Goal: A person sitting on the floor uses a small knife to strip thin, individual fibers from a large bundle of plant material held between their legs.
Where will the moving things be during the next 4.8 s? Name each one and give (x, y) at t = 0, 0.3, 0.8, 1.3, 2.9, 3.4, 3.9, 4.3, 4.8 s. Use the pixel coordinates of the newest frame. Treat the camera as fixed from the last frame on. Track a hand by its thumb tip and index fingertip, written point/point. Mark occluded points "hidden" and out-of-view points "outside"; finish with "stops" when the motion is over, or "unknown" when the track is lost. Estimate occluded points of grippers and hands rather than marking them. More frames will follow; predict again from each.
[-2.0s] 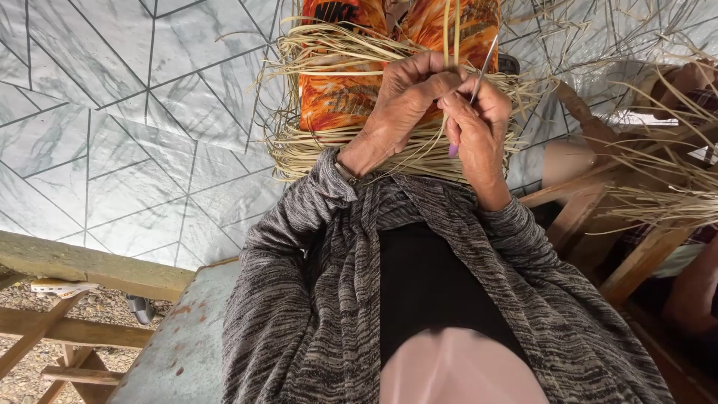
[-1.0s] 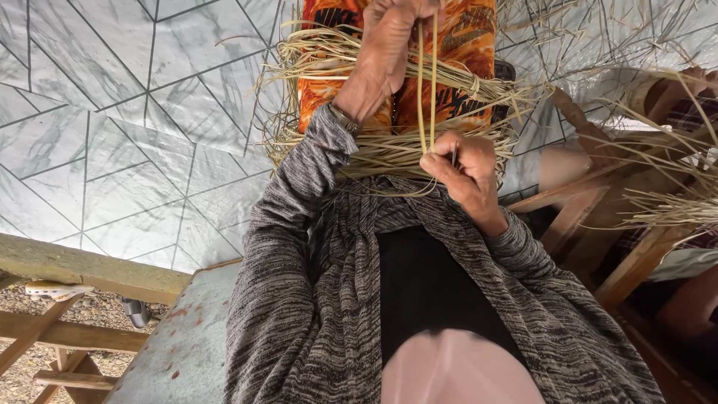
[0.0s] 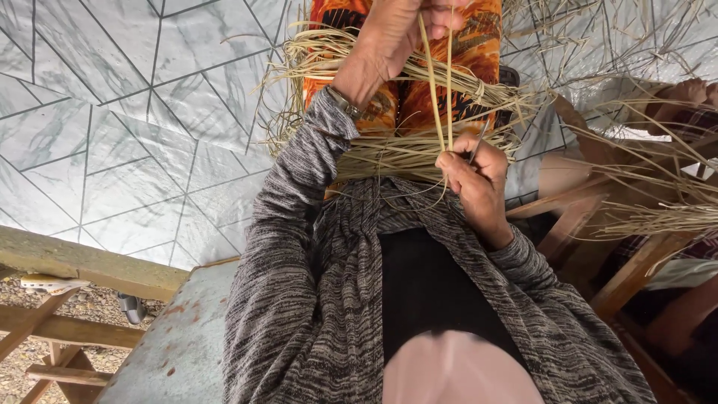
small knife with purple handle: (471, 157) (479, 146) (467, 122) (456, 117) (475, 120) (473, 114) (480, 147) (501, 134) (523, 124)
long split fiber strip: (442, 84) (452, 81) (448, 66) (457, 106) (463, 109) (463, 110) (463, 144) (433, 141) (356, 120)
left hand: outside outside/(454, 2) (450, 86)/(460, 90) (441, 111)/(447, 135) (408, 165)/(424, 86) (465, 130)/(462, 112) (439, 143)/(435, 170) (340, 153)/(346, 173) (149, 141)/(146, 161)
right hand: (445, 156)/(444, 165) (450, 145)/(451, 151) (458, 112)/(456, 117) (459, 109)/(456, 141) (477, 111)/(481, 140) (473, 104)/(468, 143) (496, 129)/(485, 173) (523, 110)/(507, 160) (551, 94)/(531, 139)

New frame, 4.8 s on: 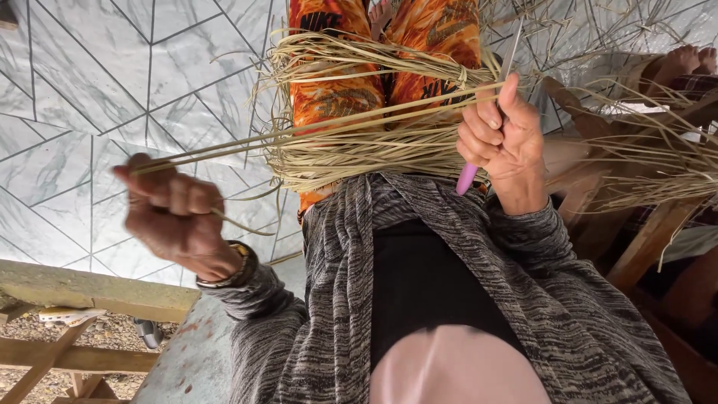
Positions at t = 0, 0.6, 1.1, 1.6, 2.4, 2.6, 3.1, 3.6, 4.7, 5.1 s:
small knife with purple handle: (494, 110) (524, 122) (502, 107) (505, 102) (512, 101) (511, 107) (528, 82) (551, 49) (540, 71) (528, 76)
long split fiber strip: (325, 125) (149, 87) (475, 74) (481, 71) (479, 77) (484, 86) (485, 94) (501, 111) (487, 94) (492, 93)
left hand: (129, 167)/(127, 186) (158, 118)/(114, 90) (461, 100)/(467, 106) (463, 108)/(465, 111) (463, 115)/(466, 121) (465, 117)/(468, 120) (465, 132)/(471, 131) (465, 157)/(466, 161) (461, 141)/(472, 133) (463, 143)/(461, 148)
right hand: (517, 76)/(504, 123) (558, 78)/(545, 77) (470, 93)/(473, 83) (478, 94)/(484, 85) (481, 96)/(483, 86) (477, 100)/(483, 101) (491, 78)/(491, 78) (561, 15)/(556, 37) (514, 66)/(506, 71) (524, 53)/(513, 56)

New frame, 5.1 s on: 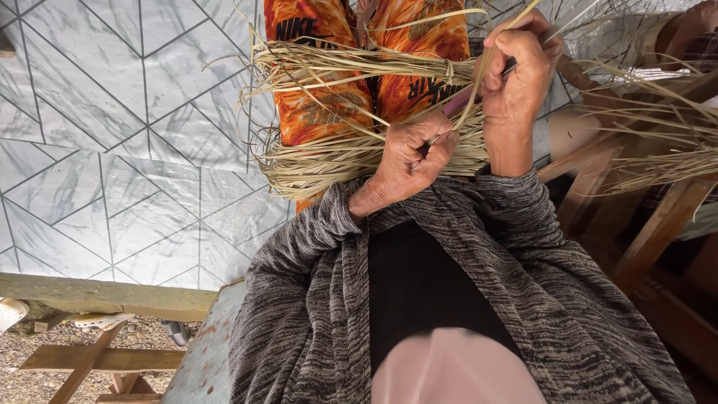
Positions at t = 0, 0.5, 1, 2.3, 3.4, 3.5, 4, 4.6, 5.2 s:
small knife with purple handle: (516, 62) (520, 51) (527, 63) (449, 138) (498, 119) (501, 120) (482, 128) (460, 138) (457, 125)
long split fiber strip: (477, 84) (481, 88) (452, 65) (420, 131) (345, 129) (344, 127) (64, 221) (520, 110) (471, 149)
left hand: (449, 141)/(446, 148) (449, 143)/(442, 152) (422, 124)/(424, 131) (385, 135)/(392, 141) (180, 155)/(191, 162) (163, 154)/(177, 161) (31, 215)/(48, 222) (505, 158)/(520, 157) (468, 151)/(486, 152)
right hand: (509, 37)/(497, 42) (518, 21)/(509, 27) (511, 57)/(510, 55) (457, 110)/(460, 154) (519, 87)/(508, 137) (529, 87)/(516, 139) unknown

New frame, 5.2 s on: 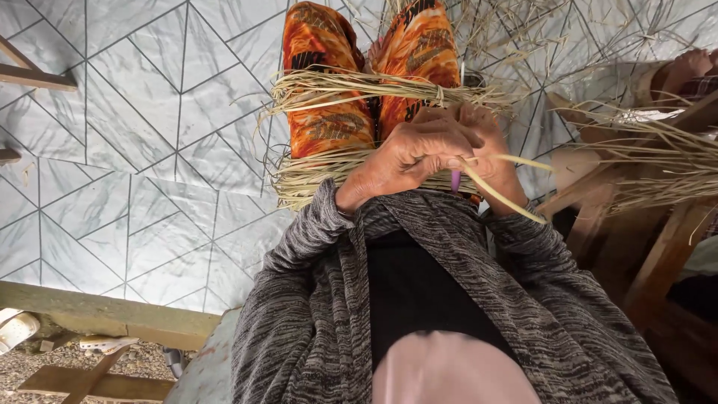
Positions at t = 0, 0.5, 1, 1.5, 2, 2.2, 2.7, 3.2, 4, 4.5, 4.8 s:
small knife with purple handle: (454, 146) (441, 155) (439, 142) (459, 136) (464, 136) (465, 142) (427, 145) (456, 148) (426, 152) (489, 164) (543, 164)
long split fiber strip: (466, 163) (419, 175) (394, 151) (348, 141) (312, 148) (293, 165) hidden hidden hidden hidden hidden
short pale fiber strip: hidden hidden hidden hidden hidden hidden hidden hidden (465, 122) (495, 140) (517, 163)
left hand: (461, 159)/(475, 159) (428, 149)/(445, 154) (384, 129)/(399, 134) (228, 126)/(237, 138) (152, 158)/(140, 163) (139, 182)/(126, 183) (234, 135)/(201, 124) (391, 160)/(382, 179) (409, 142)/(412, 144) (416, 164)/(422, 177) (418, 191)/(436, 184)
right hand: (470, 107)/(461, 128) (438, 119)/(438, 158) (449, 122)/(447, 158) (469, 112)/(466, 148) (473, 118)/(469, 150) (473, 124)/(471, 154) (419, 132)/(430, 161) (458, 127)/(465, 157) (419, 126)/(427, 157) (490, 139)/(494, 168) (551, 149)/(544, 171)

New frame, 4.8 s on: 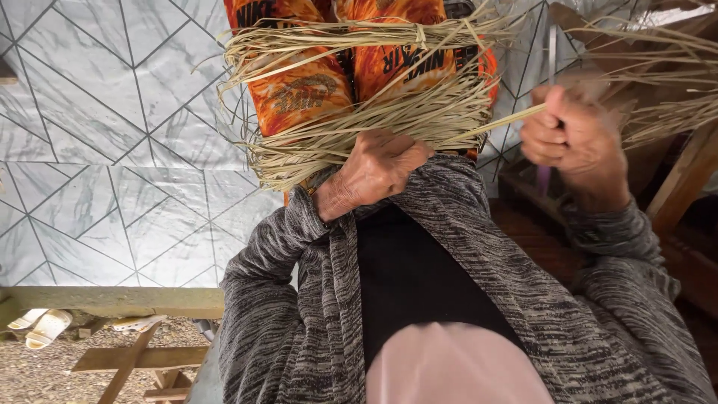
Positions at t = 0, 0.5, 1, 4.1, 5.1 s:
small knife with purple handle: (549, 114) (655, 111) (556, 54) outside (406, 24)
tied bundle of dried fibers: (350, 37) (350, 37) (350, 37) (350, 37) (336, 43)
short pale fiber strip: (516, 117) (662, 48) hidden hidden hidden
left hand: (405, 161)/(423, 153) (395, 107)/(401, 117) (447, 127)/(457, 118) (374, 75)/(376, 61) (339, 55)/(342, 71)
right hand: (558, 94)/(550, 122) (709, 52)/(682, 76) (571, 15)/(561, 14) outside (381, 32)/(382, 21)

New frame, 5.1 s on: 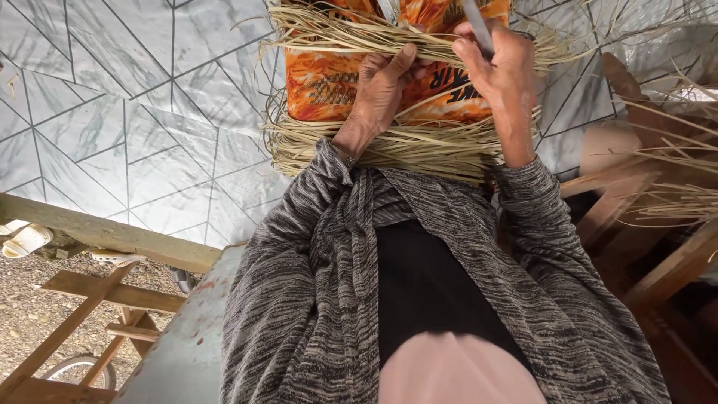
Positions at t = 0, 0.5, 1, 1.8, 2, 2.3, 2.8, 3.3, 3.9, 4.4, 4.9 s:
small knife with purple handle: (485, 40) (476, 35) (483, 32) (483, 28) (478, 27) (478, 25) (483, 25) (483, 32) (466, 41) (470, 37) (462, 35)
tied bundle of dried fibers: (404, 40) (400, 39) (403, 31) (404, 30) (405, 26) (405, 24) (402, 25) (405, 28) (405, 23) stops
left hand: (410, 55)/(407, 71) (416, 53)/(426, 64) (437, 58)/(436, 34) (431, 44)/(432, 49) (428, 38)/(435, 44) (428, 40)/(433, 47) (430, 51)/(425, 28) (393, 45)/(369, 16) (411, 37)/(415, 27) (418, 34)/(424, 22) (422, 33)/(425, 41)
right hand: (457, 42)/(461, 31) (443, 38)/(446, 38) (446, 39)/(450, 34) (455, 29)/(454, 25) (452, 32)/(451, 24) (453, 28)/(453, 26) (456, 22)/(458, 24) (453, 22)/(458, 22) (438, 40)/(443, 34) (443, 28)/(447, 19) (438, 34)/(447, 33)

